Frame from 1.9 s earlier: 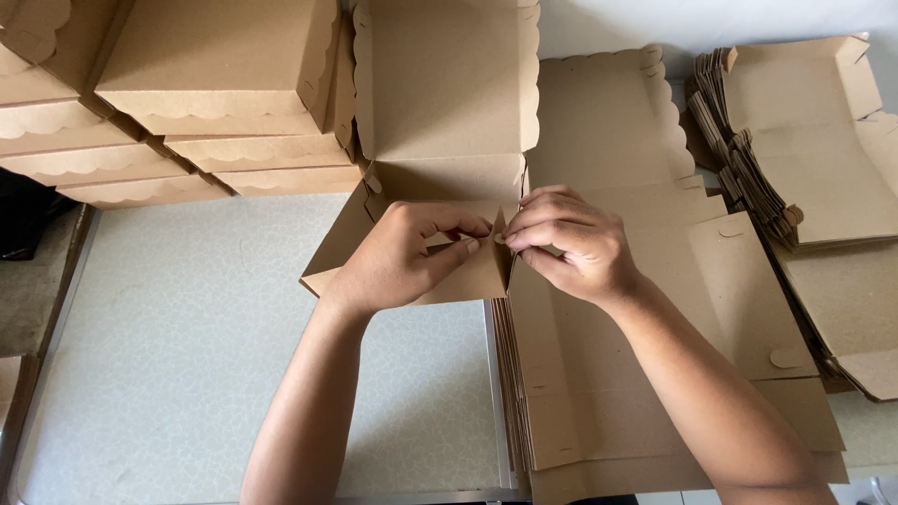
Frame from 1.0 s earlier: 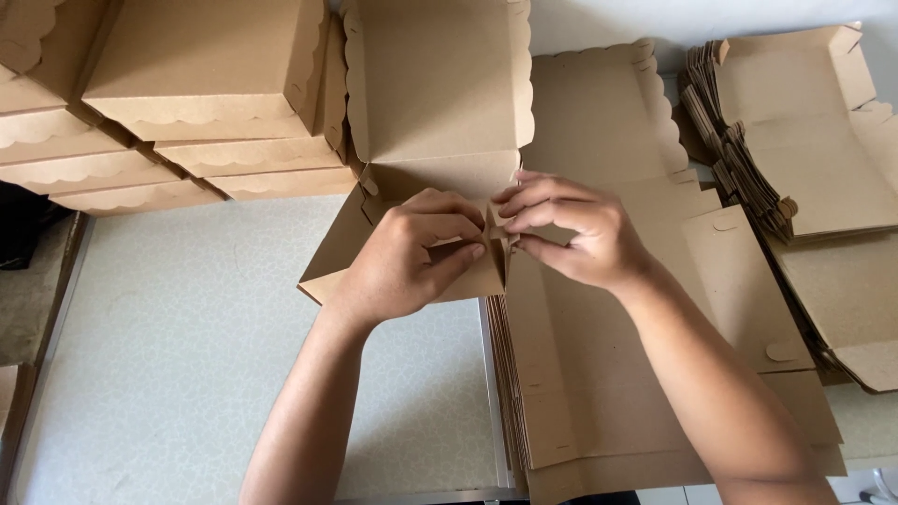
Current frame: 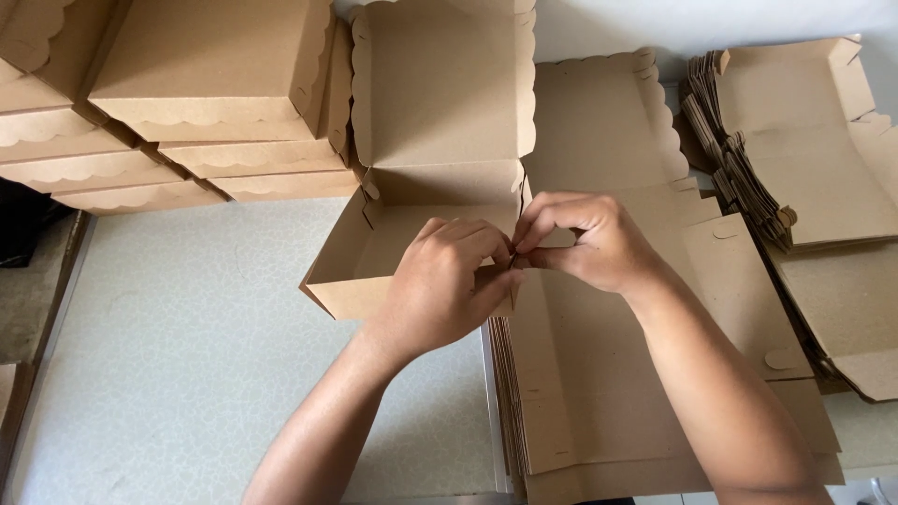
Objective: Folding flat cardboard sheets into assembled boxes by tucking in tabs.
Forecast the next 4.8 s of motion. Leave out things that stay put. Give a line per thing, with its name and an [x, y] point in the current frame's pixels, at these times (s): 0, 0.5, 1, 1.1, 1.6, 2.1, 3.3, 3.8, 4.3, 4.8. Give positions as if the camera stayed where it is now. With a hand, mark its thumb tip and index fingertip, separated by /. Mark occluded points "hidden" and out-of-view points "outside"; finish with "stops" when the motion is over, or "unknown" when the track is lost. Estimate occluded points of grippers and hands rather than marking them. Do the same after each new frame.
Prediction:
brown cardboard box with scalloped lid: [435, 174] [435, 172] [465, 168] [465, 170] [497, 168] [514, 187] [525, 213] [526, 214] stops
left hand: [512, 278]/[500, 273] [503, 260]/[492, 261] [460, 228]/[449, 230] [484, 231]/[474, 233] [426, 242]/[439, 191] [476, 238]/[462, 221] [532, 287]/[537, 285] [544, 291]/[534, 279] [535, 302]/[536, 288] [535, 311]/[537, 313]
right hand: [512, 262]/[517, 251] [508, 255]/[492, 223] [587, 200]/[549, 158] [540, 223]/[535, 202] [642, 175]/[652, 187] [684, 156]/[685, 155] [569, 256]/[583, 279] [564, 263]/[578, 283] [547, 288]/[550, 303] [539, 310]/[571, 329]

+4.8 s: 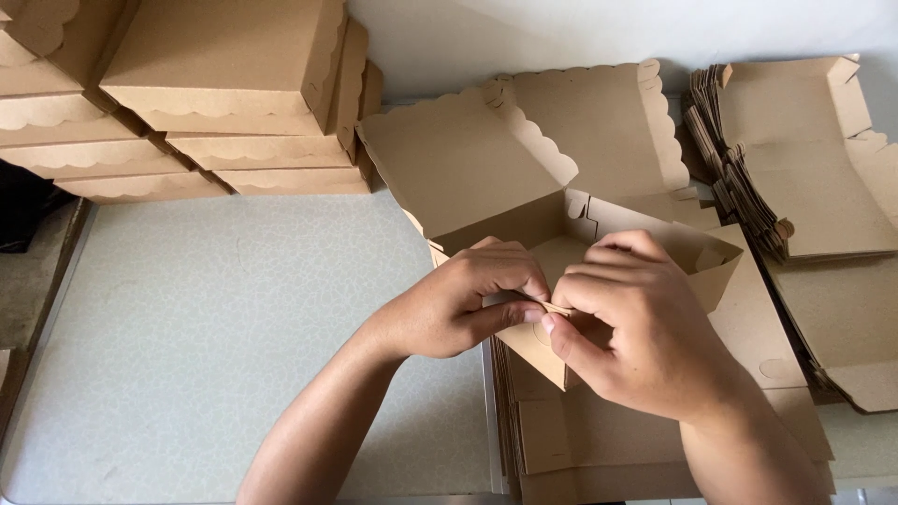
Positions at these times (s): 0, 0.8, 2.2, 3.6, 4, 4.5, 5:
brown cardboard box with scalloped lid: [540, 222] [538, 222] [476, 256] [489, 324] stops
left hand: [542, 312]/[543, 315] [489, 263]/[477, 282] [381, 157]/[286, 79] [459, 228]/[417, 138] [462, 232]/[445, 204] [473, 266]/[446, 226] [453, 258]/[456, 239]
right hand: [546, 312]/[577, 332] [507, 292]/[558, 271] [564, 241]/[568, 144] [536, 214]/[541, 200] [483, 237]/[488, 232] [491, 261]/[492, 256] [508, 262]/[520, 262]

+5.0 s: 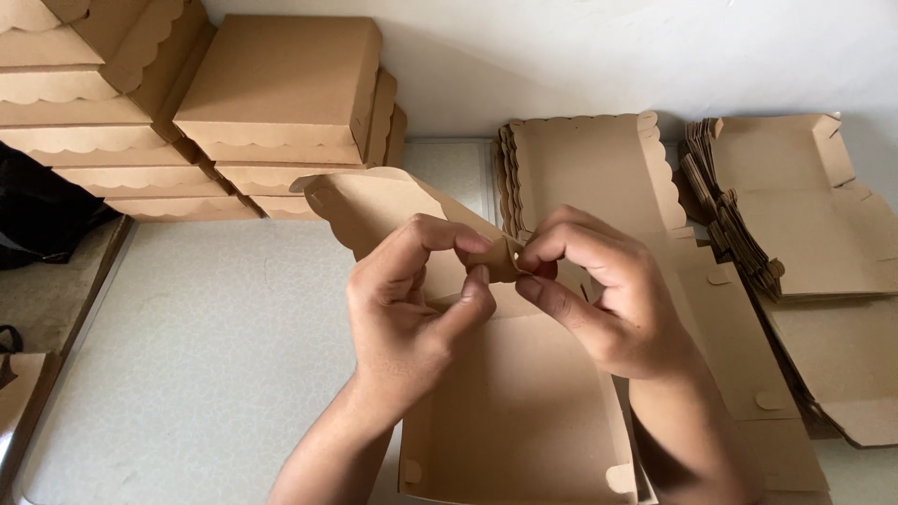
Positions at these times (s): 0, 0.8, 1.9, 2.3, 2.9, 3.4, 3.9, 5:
brown cardboard box with scalloped lid: [505, 334] [520, 333] [507, 342] [502, 336] [481, 321] [517, 286] [533, 284] [562, 318]
left hand: [473, 275]/[478, 257] [502, 274]/[502, 250] [497, 234]/[492, 207] [491, 234]/[456, 204] [524, 268]/[506, 186] [390, 201]/[334, 181] [459, 232]/[450, 202] [517, 264]/[546, 269]
right hand: [521, 280]/[531, 280] [542, 251]/[554, 260] [520, 251]/[528, 240] [522, 239]/[526, 232] [585, 205]/[584, 216] [671, 132]/[672, 156] [678, 141]/[675, 154] [617, 267]/[623, 276]

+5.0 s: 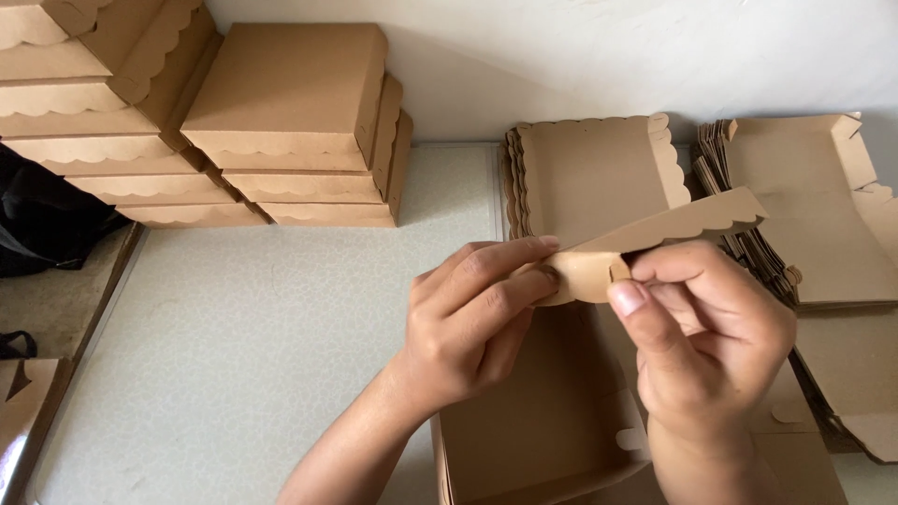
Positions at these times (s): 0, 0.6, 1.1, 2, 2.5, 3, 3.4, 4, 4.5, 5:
brown cardboard box with scalloped lid: [568, 337] [543, 340] [541, 342] [533, 340] [531, 337] [534, 338] [539, 338] [523, 335] [518, 312] [494, 312]
left hand: [521, 280]/[551, 286] [509, 287]/[509, 280] [497, 290]/[497, 283] [493, 286]/[492, 284] [490, 280]/[494, 264] [488, 284]/[498, 286] [514, 299]/[518, 278] [498, 276]/[473, 264] [370, 222]/[381, 231] [418, 225]/[395, 171]
right hand: [625, 284]/[632, 293] [542, 295]/[552, 297] [529, 300]/[535, 304] [525, 295]/[538, 301] [531, 279]/[530, 282] [544, 288]/[532, 279] [537, 288]/[531, 263] [526, 301]/[506, 310] [507, 325]/[489, 300] [582, 229]/[569, 200]

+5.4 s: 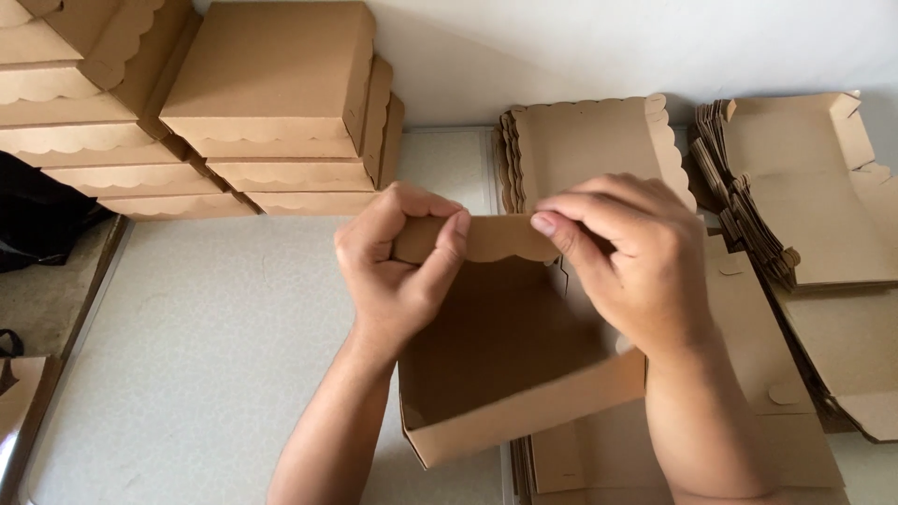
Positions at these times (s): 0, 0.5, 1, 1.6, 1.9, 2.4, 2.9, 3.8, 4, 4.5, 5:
brown cardboard box with scalloped lid: [508, 323] [507, 326] [482, 278] [509, 241] [502, 251] [542, 182] [547, 225] [532, 224] [524, 216] [492, 205] [496, 205]
left hand: [459, 213]/[452, 223] [438, 204]/[427, 191] [412, 216]/[336, 123] [398, 216]/[414, 234] [389, 235]/[393, 229] [420, 227]/[427, 184] [441, 244]/[440, 196] [482, 288]/[447, 212] [449, 260]/[431, 212] [406, 239]/[383, 201] [424, 239]/[394, 205]
right hand: [533, 214]/[543, 212] [540, 245]/[545, 241] [613, 168]/[644, 198] [670, 118]/[674, 140] [615, 177]/[644, 197] [661, 135]/[661, 166] [638, 184]/[612, 148] [606, 229]/[606, 195] [599, 227]/[597, 197] [566, 279]/[570, 211] [568, 269]/[567, 221]

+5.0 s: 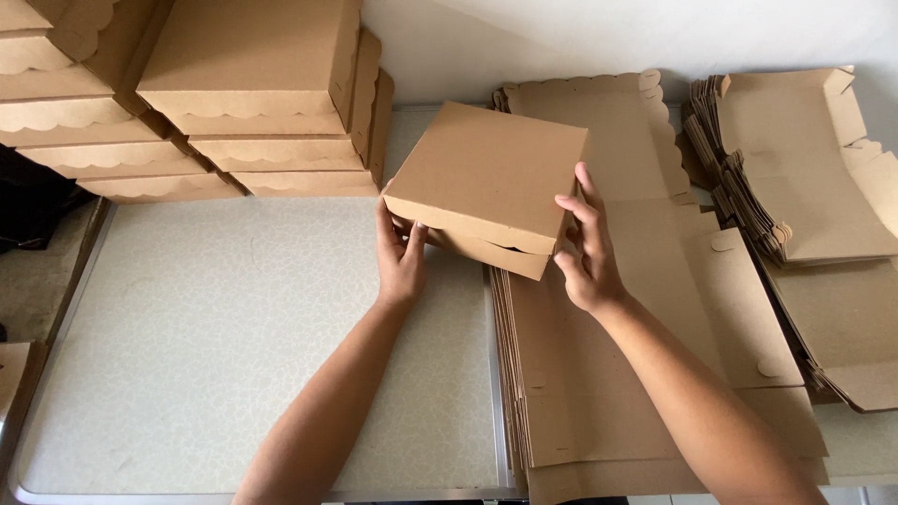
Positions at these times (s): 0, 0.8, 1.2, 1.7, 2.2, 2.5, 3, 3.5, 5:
brown cardboard box with scalloped lid: [488, 182] [480, 174] [477, 174] [482, 172] [478, 166] [480, 164] [491, 165] [484, 164] [201, 39]
left hand: [416, 219]/[384, 184] [429, 221]/[382, 186] [425, 219]/[380, 187] [426, 219]/[380, 186] [420, 221]/[382, 180] [409, 211]/[396, 190] [406, 213]/[412, 192] [418, 224]/[411, 225] [396, 203]/[407, 239]
right hand: [561, 246]/[560, 197] [539, 244]/[547, 207] [548, 236]/[545, 205] [542, 251]/[539, 214] [535, 240]/[534, 215] [545, 231]/[542, 222] [555, 222]/[564, 182] [567, 216]/[576, 168] [291, 97]/[291, 41]

